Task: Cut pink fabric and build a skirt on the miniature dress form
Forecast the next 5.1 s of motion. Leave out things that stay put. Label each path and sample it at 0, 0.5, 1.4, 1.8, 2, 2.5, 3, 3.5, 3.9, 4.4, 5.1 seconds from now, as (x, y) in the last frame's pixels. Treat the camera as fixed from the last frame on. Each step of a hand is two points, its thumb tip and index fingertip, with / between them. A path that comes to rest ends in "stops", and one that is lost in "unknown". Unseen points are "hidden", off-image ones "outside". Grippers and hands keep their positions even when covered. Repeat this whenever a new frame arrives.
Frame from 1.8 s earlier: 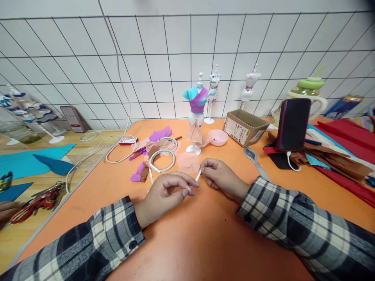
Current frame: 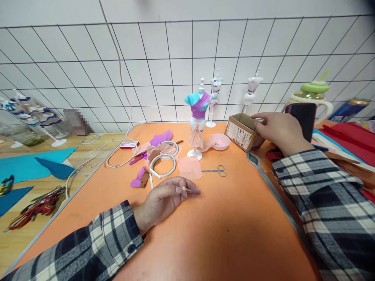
thin clear adhesive tape strip: (189, 190) (185, 180) (195, 174) (196, 183) (205, 170) hidden hidden hidden hidden hidden (217, 173)
left hand: (182, 192)/(183, 193) (179, 183)/(180, 184) (185, 174)/(191, 170) (199, 191)/(199, 195) (201, 200)/(205, 194) (215, 186)/(219, 175) (222, 187)/(221, 172) (222, 186)/(220, 173) (220, 186)/(220, 173) (220, 186)/(222, 175) (217, 183)/(221, 177)
right hand: (259, 123)/(254, 119) (194, 188)/(186, 178) (195, 178)/(196, 180) (197, 180)/(198, 178) (208, 169)/(207, 169) (230, 168)/(222, 159) (225, 172)/(225, 172) (228, 172)/(222, 172) (228, 172)/(222, 171) (230, 170)/(223, 170) (226, 172)/(224, 174)

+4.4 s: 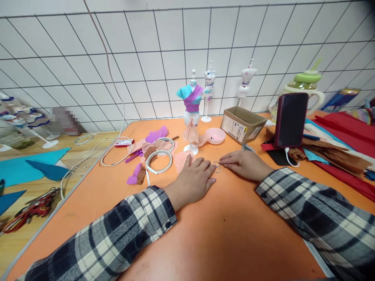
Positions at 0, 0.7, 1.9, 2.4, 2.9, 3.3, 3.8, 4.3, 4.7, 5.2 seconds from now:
pink fabric piece: (182, 160) (182, 160) (182, 160) (182, 160) (194, 163) (187, 165) (188, 170) stops
left hand: (216, 179)/(217, 168) (212, 176)/(216, 170) (209, 172)/(214, 171) (211, 175)/(214, 170) (196, 173)/(193, 175) (186, 181)/(190, 183) (190, 186)/(188, 186) (188, 181)/(190, 183) stops
right hand: (225, 163)/(219, 163) (221, 166)/(220, 167) (222, 166)/(216, 166) (221, 166)/(219, 159) (226, 164)/(226, 165) (194, 178)/(195, 178) (199, 179)/(197, 179) stops

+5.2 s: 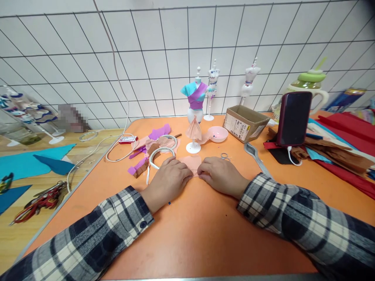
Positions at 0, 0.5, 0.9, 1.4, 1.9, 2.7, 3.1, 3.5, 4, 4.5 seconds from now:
pink fabric piece: (193, 165) (193, 166) (193, 167) (193, 168) (194, 168) (193, 170) (195, 171) (194, 173) stops

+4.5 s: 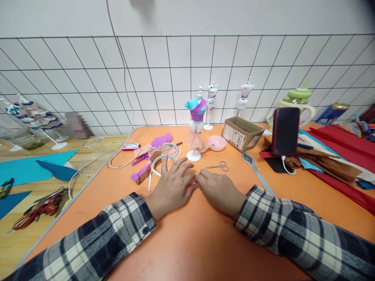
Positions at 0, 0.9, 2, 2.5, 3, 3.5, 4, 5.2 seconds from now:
pink fabric piece: (195, 183) (195, 186) (195, 178) (196, 183) (198, 187) stops
thin clear adhesive tape strip: hidden hidden hidden (198, 179) (202, 194) (204, 196) (201, 187) hidden
small silver scissors: (219, 166) (219, 166) hidden hidden (200, 176) stops
left hand: (195, 185)/(195, 179) (193, 185)/(194, 191) (192, 180)/(194, 184) (195, 181)/(195, 187) (196, 187)/(199, 193) (197, 188)/(199, 193) (199, 189)/(200, 195) (200, 191)/(199, 195)
right hand: (201, 183)/(201, 184) (222, 166)/(221, 167) (206, 176)/(199, 176) (197, 186)/(203, 178) (197, 190)/(201, 183) (198, 193)/(202, 190) (198, 192)/(204, 188) (202, 189)/(202, 189)

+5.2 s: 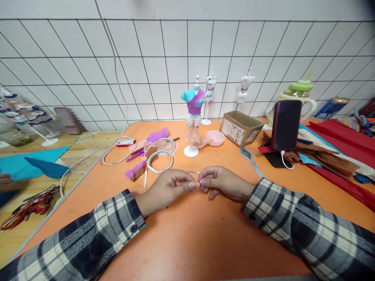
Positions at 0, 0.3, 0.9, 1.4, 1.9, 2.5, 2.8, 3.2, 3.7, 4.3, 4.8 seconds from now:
pink fabric piece: (196, 184) (197, 199) (192, 179) (199, 195) (194, 188) (197, 185) (198, 201) (196, 193) (194, 182) (188, 193) (191, 190)
purple and brown fabric scrap: (136, 171) (136, 171) (136, 171) (136, 171) (136, 171) (136, 171) (136, 171) (136, 171) (136, 171) (136, 171) (146, 171)
right hand: (198, 185)/(199, 185) (199, 191)/(199, 193) (196, 184)/(194, 181) (198, 190)/(202, 182) (199, 187)/(199, 188) (197, 185)/(203, 174) (199, 196)/(201, 187) (202, 185)/(199, 188) (203, 174)/(197, 178) (205, 183)/(196, 174) (204, 179)/(204, 180)

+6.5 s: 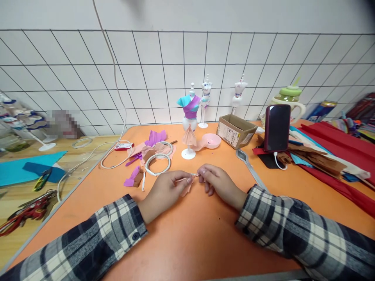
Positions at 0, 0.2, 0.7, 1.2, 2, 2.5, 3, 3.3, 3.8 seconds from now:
pink fabric piece: (190, 183) (187, 182) (192, 178) (194, 180) (203, 144) (200, 137) (198, 138) (199, 138) (195, 138)
left hand: (191, 177)/(193, 182) (191, 174)/(192, 178) (197, 185)/(193, 168) (186, 187)/(195, 169) (177, 125)/(176, 118) (191, 116)/(193, 119) (192, 117)/(195, 117) (199, 123)/(197, 117) (199, 128)/(196, 119)
right hand: (198, 172)/(199, 176) (197, 173)/(198, 166) (201, 167)/(203, 169) (210, 170)/(201, 155) (204, 139)/(202, 134) (197, 130)/(198, 129) (196, 131)/(198, 131) (196, 130)/(200, 130) (198, 132)/(201, 128)

